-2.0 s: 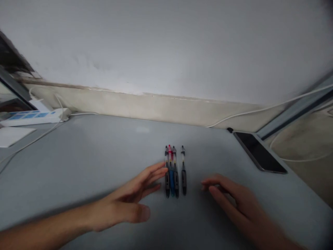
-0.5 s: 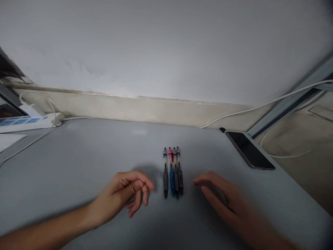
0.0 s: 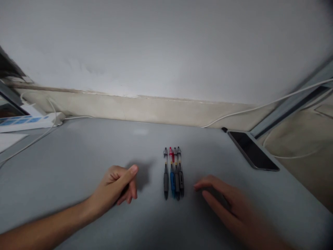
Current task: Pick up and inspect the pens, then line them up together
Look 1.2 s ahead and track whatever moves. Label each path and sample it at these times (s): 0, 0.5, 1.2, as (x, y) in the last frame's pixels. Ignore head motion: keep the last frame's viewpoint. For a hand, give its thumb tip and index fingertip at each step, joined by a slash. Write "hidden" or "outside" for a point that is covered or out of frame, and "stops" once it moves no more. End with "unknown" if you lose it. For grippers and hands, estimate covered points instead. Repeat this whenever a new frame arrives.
left hand: (141, 167)/(134, 200) (136, 175)/(128, 197) (144, 201)/(165, 189)
right hand: (203, 190)/(195, 191) (204, 191)/(197, 194) (199, 197)/(188, 190)

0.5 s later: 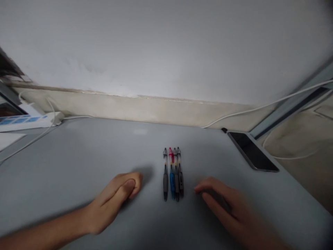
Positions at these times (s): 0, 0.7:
left hand: (135, 176)/(127, 198) (143, 201)/(164, 190)
right hand: (204, 192)/(196, 195) (199, 198)/(188, 191)

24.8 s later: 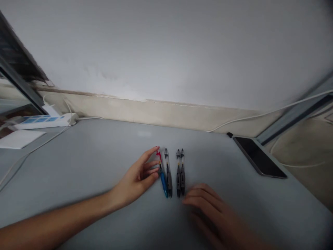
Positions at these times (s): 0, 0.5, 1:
left hand: (161, 174)/(159, 149) (160, 184)/(164, 153) (159, 183)/(166, 158)
right hand: (196, 211)/(182, 210) (200, 208)/(174, 194) (199, 208)/(173, 198)

